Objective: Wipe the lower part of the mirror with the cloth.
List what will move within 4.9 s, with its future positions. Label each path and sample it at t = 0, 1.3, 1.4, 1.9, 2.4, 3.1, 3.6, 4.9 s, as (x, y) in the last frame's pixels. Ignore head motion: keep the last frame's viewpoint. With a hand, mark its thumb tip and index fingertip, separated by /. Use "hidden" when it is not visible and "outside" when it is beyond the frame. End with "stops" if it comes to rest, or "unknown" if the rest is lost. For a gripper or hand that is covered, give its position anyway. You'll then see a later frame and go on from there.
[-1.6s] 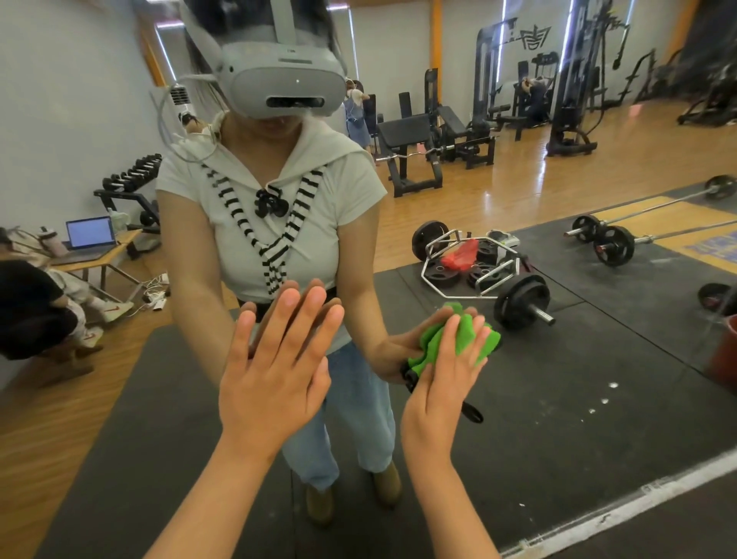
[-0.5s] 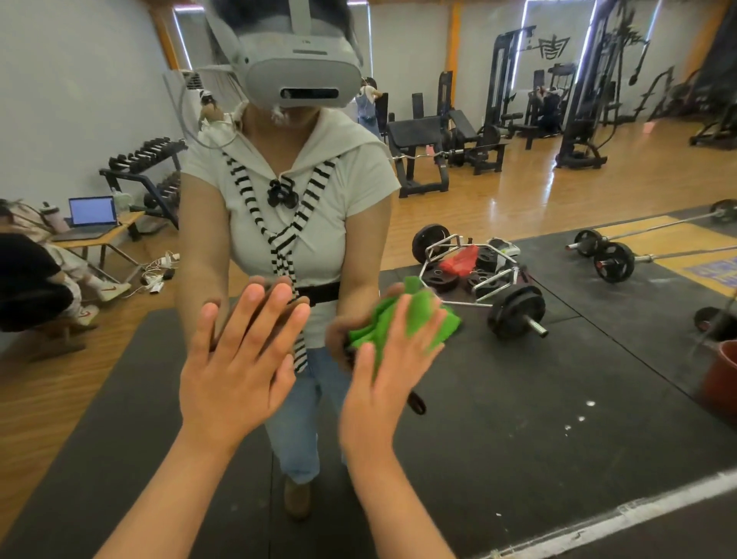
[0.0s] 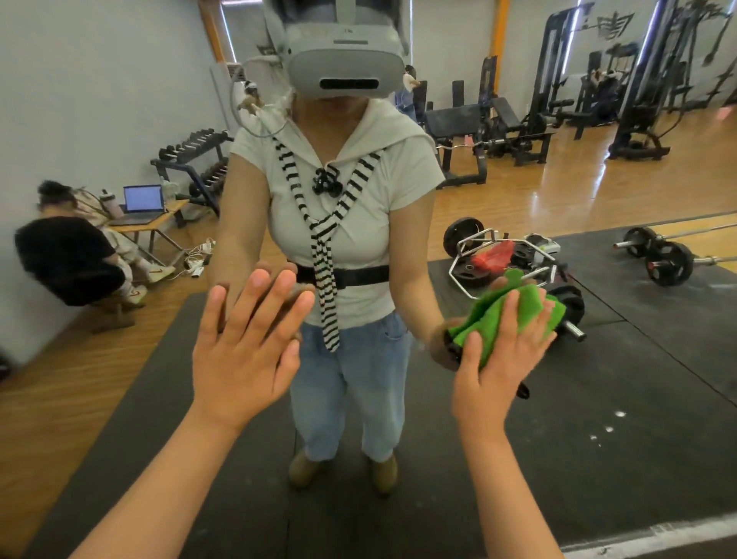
green cloth with black trim: (509, 319) (373, 337) (292, 353) (329, 327) (336, 314) (164, 363) (60, 362) (180, 407)
left hand: (295, 330)/(305, 282) (111, 347)/(113, 299) (113, 347)/(115, 299) (113, 347)/(118, 299) (116, 348)/(118, 301) (87, 357)/(90, 307) outside outside
right hand: (477, 326)/(517, 288) (343, 332)/(400, 316) (261, 345)/(320, 324) (298, 326)/(344, 294) (306, 316)/(337, 273) (129, 369)/(148, 323) (36, 361)/(54, 317) (162, 408)/(173, 370)

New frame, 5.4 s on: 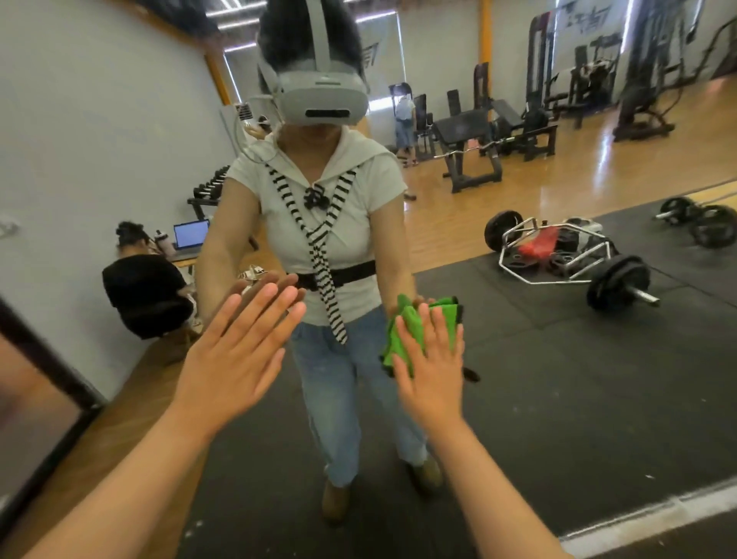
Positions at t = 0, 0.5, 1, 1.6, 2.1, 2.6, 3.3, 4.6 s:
green cloth with black trim: (424, 334) (340, 361) (324, 364) (340, 370) (264, 385) (198, 378) (203, 408) (74, 419)
left hand: (281, 337)/(297, 290) (226, 347)/(245, 305) (225, 345)/(243, 305) (226, 346)/(243, 308) (223, 351)/(240, 310) (114, 388)/(115, 346) (121, 386)/(124, 346) outside
right hand: (396, 345)/(404, 305) (315, 370)/(326, 333) (300, 375)/(308, 341) (314, 384)/(318, 346) (234, 382)/(274, 354) (169, 369)/(223, 352) (185, 411)/(215, 385) (55, 413)/(99, 398)

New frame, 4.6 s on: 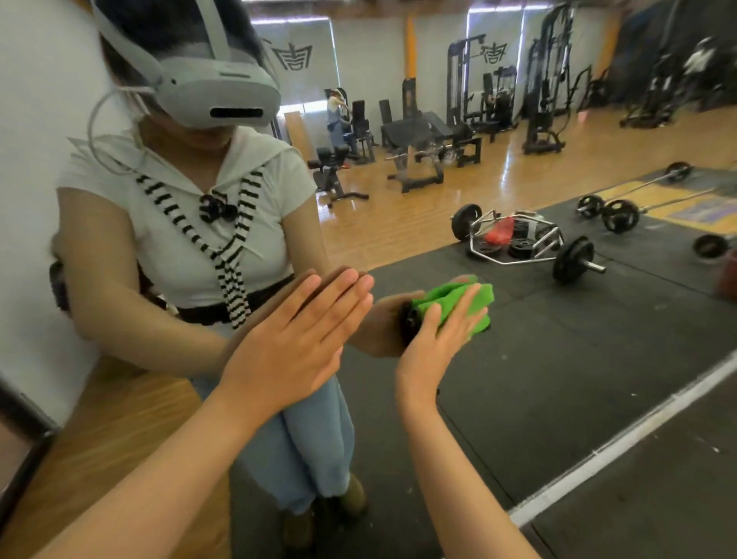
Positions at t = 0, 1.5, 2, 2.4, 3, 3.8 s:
green cloth with black trim: (455, 308) (376, 346) (255, 361) (254, 346) (262, 392) (283, 474)
left hand: (336, 325)/(364, 277) (141, 394)/(182, 336) (98, 404)/(132, 346) (94, 403)/(124, 346) (98, 404)/(124, 350) (15, 471)/(55, 414)
right hand: (439, 303)/(478, 285) (353, 352)/(393, 319) (224, 362)/(273, 319) (224, 357)/(262, 313) (236, 405)/(254, 357) (267, 465)/(308, 458)

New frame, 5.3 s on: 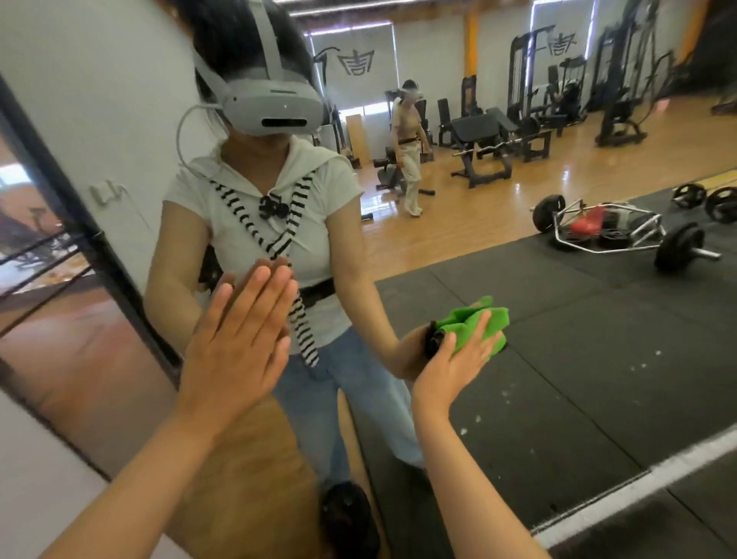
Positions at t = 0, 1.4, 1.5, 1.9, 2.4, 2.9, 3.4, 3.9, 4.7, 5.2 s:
green cloth with black trim: (473, 330) (309, 331) (309, 317) (261, 375) (275, 415) (243, 432) (140, 440) (123, 456) (326, 452) (204, 416)
left hand: (285, 325)/(288, 270) (213, 337)/(212, 282) (184, 344)/(188, 288) (77, 391)/(46, 336) (93, 391)/(47, 340) (67, 428)/(23, 379) (39, 440)/(4, 400) (47, 449)/(13, 409) (84, 451)/(17, 414) (82, 454)/(17, 417)
right hand: (454, 331)/(487, 312) (282, 343)/(305, 298) (283, 323)/(310, 281) (237, 378)/(284, 346) (255, 407)/(302, 392) (225, 436)/(269, 408) (131, 450)/(120, 413) (109, 474)/(89, 438) (312, 449)/(353, 438) (186, 420)/(219, 382)

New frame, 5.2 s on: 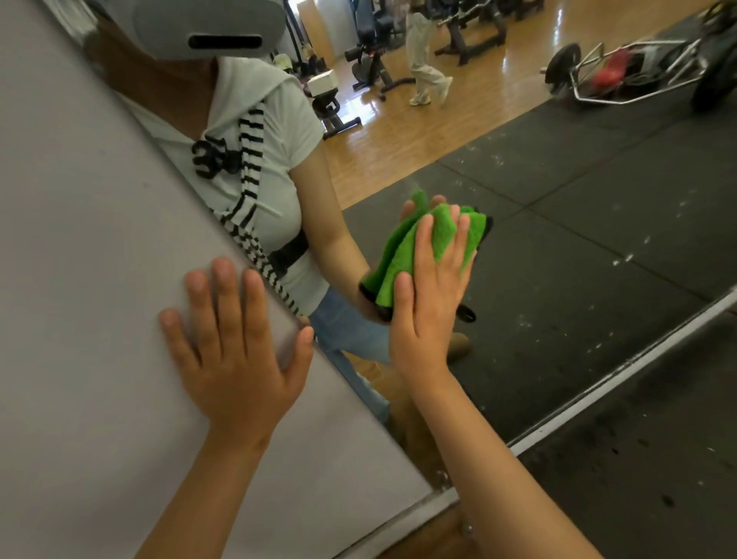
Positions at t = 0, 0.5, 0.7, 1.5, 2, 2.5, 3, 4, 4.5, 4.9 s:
green cloth with black trim: (430, 254) (492, 296) (387, 285) (417, 322) (501, 281) (509, 240) (544, 289) (628, 230) (684, 141) (693, 170)
left hand: (302, 322)/(244, 274) (304, 318)/(243, 270) (302, 319)/(241, 269) (298, 316)/(238, 268) (421, 273)/(415, 212) (421, 273)/(416, 218) (419, 266)/(413, 209) (540, 201)/(563, 136) (533, 208)/(557, 142) (546, 206)/(562, 137)
right hand: (412, 260)/(434, 213) (481, 291)/(517, 272) (362, 294)/(400, 243) (396, 325)/(432, 285) (494, 281)/(522, 254) (497, 241)/(542, 210) (535, 283)/(566, 269) (624, 220)/(651, 210) (682, 127)/(724, 111) (685, 164)/(710, 151)

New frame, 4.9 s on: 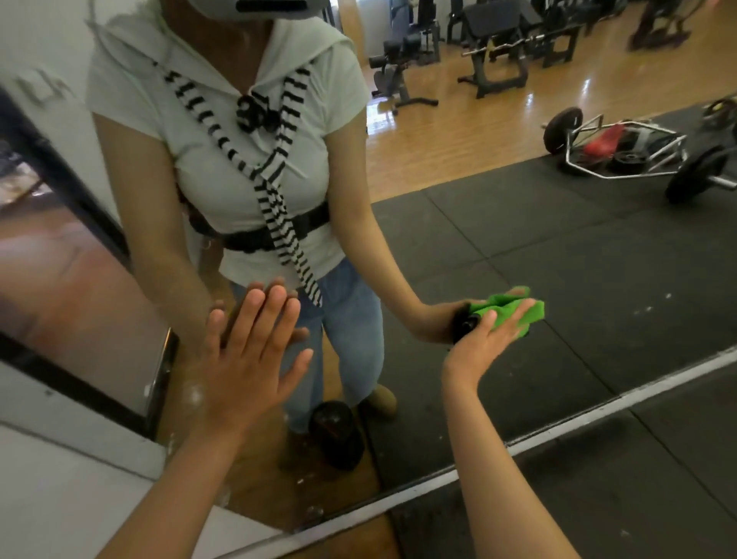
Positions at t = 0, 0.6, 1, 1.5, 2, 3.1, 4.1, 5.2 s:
green cloth with black trim: (503, 316) (508, 296) (499, 276) (546, 327) (577, 282) (625, 224) (642, 282) (700, 236)
left hand: (306, 340)/(290, 296) (320, 344)/(293, 297) (314, 340)/(291, 294) (485, 283)/(535, 240) (493, 285)/(531, 241) (538, 292)/(558, 255) (585, 253)/(622, 203) (632, 247)/(671, 206)
right hand: (493, 310)/(526, 301) (502, 283)/(539, 285) (485, 277)/(528, 258) (546, 329)/(564, 327) (575, 273)/(603, 275) (619, 218)/(668, 204) (647, 269)/(673, 278) (699, 221)/(729, 226)

